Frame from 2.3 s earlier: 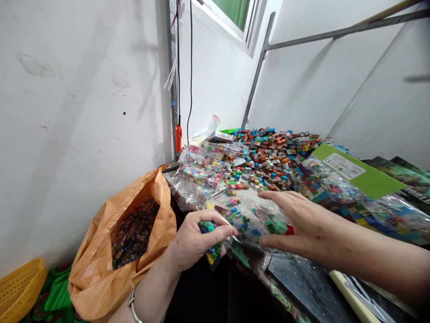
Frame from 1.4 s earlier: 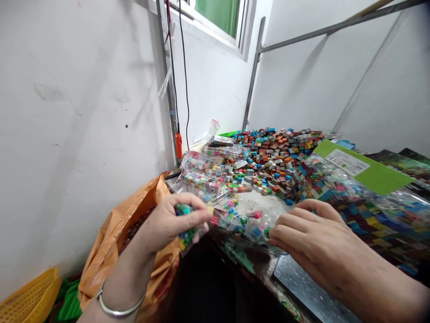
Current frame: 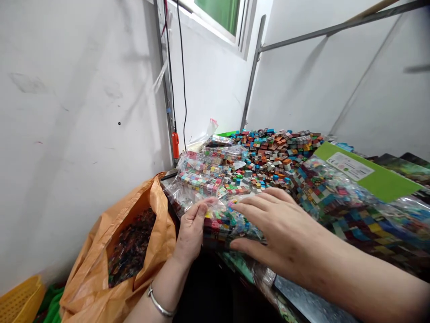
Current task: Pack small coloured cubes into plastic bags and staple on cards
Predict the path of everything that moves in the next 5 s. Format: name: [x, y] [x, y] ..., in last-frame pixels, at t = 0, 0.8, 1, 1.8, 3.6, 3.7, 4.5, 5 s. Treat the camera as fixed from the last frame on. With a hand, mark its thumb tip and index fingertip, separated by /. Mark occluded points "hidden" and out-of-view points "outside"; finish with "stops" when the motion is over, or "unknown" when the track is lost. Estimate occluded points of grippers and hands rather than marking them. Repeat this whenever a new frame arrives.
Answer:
clear plastic bag of coloured cubes and small pieces: [230, 226] [233, 225] [231, 222] [232, 218] [245, 220] [245, 220] [234, 224] [243, 224]
left hand: [206, 205]/[214, 201] [209, 208]/[214, 205] [223, 225]/[217, 196] [223, 223]/[213, 190] [221, 214]/[224, 207] [217, 211]/[224, 208] [218, 206]/[225, 204] [218, 205]/[225, 204]
right hand: [237, 241]/[235, 220] [268, 225]/[268, 229] [241, 223]/[242, 209] [241, 195]/[240, 201] [268, 203]/[265, 210] [279, 205]/[274, 203] [245, 231]/[245, 225] [277, 223]/[272, 218]

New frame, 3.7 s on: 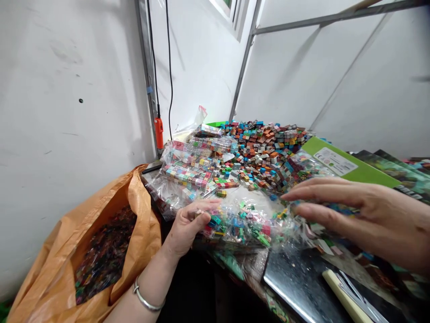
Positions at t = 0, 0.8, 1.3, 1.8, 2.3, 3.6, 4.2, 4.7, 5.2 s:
clear plastic bag of coloured cubes and small pieces: [243, 224] [230, 228] [239, 228] [238, 227] [236, 224] [239, 225] [238, 236] [236, 231] [234, 231]
left hand: [210, 214]/[218, 210] [211, 208]/[219, 205] [211, 207]/[218, 204] [212, 206]/[221, 205] [208, 208]/[218, 203] [212, 218]/[212, 222] [238, 227]/[238, 210] [264, 254]/[267, 232] [263, 256]/[268, 234]
right hand: [290, 211]/[279, 206] [242, 236]/[242, 229] [276, 225]/[270, 219] [270, 234]/[270, 238] [252, 203]/[253, 213] [280, 228]/[282, 239] [295, 261]/[280, 254] [275, 246]/[266, 233] [278, 237]/[274, 228]

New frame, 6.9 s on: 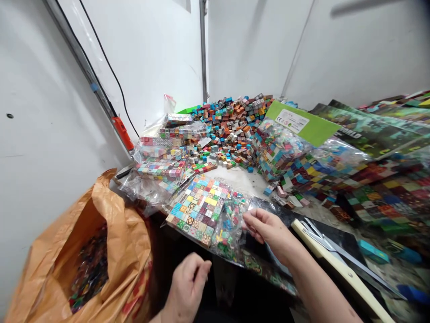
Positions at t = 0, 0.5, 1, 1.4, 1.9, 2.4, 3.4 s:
clear plastic bag of coloured cubes and small pieces: [208, 214] [202, 216] [207, 210] [232, 211] [235, 208] [231, 206] [222, 202]
left hand: [210, 261]/[210, 271] [223, 244]/[235, 259] [241, 247]/[235, 235] [225, 224]/[226, 227] [246, 263]/[226, 227] [233, 250]/[238, 253] [228, 250]/[236, 250]
right hand: [245, 210]/[245, 220] [222, 201]/[225, 209] [231, 185]/[231, 189] [253, 197]/[251, 196] [264, 253]/[277, 227] [253, 233]/[251, 224] [254, 212]/[252, 198]

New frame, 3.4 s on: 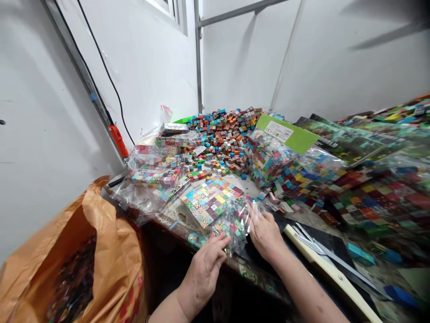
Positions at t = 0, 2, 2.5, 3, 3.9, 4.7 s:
clear plastic bag of coloured cubes and small pieces: [216, 209] [216, 206] [219, 208] [213, 211] [233, 211] [233, 212]
left hand: [222, 258]/[230, 258] [241, 222]/[246, 213] [216, 253]/[220, 230] [214, 254]/[217, 263] [220, 236]/[222, 240] [225, 247]/[228, 254]
right hand: [247, 218]/[245, 205] [233, 227]/[229, 222] [242, 236]/[234, 234] [254, 212]/[252, 206] [275, 205]/[271, 204] [264, 254]/[261, 249]

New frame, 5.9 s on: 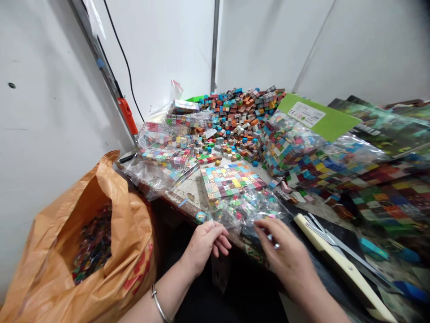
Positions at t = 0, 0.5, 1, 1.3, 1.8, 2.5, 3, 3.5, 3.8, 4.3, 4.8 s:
left hand: [222, 225]/[226, 233] [234, 227]/[237, 239] [232, 229]/[237, 243] [231, 229]/[236, 243] [228, 229]/[233, 245] [228, 231]/[231, 246] [227, 232]/[229, 250] [270, 249]/[273, 243] [276, 224]/[283, 220] [271, 209]/[276, 204] [272, 226]/[278, 206]
right hand: [260, 227]/[257, 223] [249, 229]/[240, 225] [260, 229]/[254, 219] [272, 219]/[268, 220] [261, 216]/[254, 211] [260, 226]/[257, 214] [261, 227]/[256, 216] [276, 211]/[273, 202] [276, 209]/[272, 212] [282, 217]/[274, 220] [279, 222]/[276, 202]

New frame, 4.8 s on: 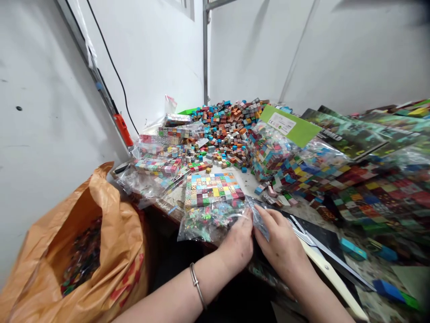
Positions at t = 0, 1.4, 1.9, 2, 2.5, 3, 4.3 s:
clear plastic bag of coloured cubes and small pieces: [214, 203] [210, 201] [210, 201] [210, 201] [221, 200] [233, 206] [231, 207]
left hand: [252, 228]/[257, 209] [210, 247]/[214, 257] [202, 232]/[206, 242] [202, 232]/[207, 240] [219, 218]/[226, 225] [219, 226]/[222, 236] [212, 234]/[217, 248]
right hand: [257, 224]/[255, 205] [236, 227]/[229, 221] [234, 227]/[228, 224] [235, 226]/[228, 224] [263, 204]/[253, 205] [254, 236]/[245, 230] [213, 240]/[206, 236]

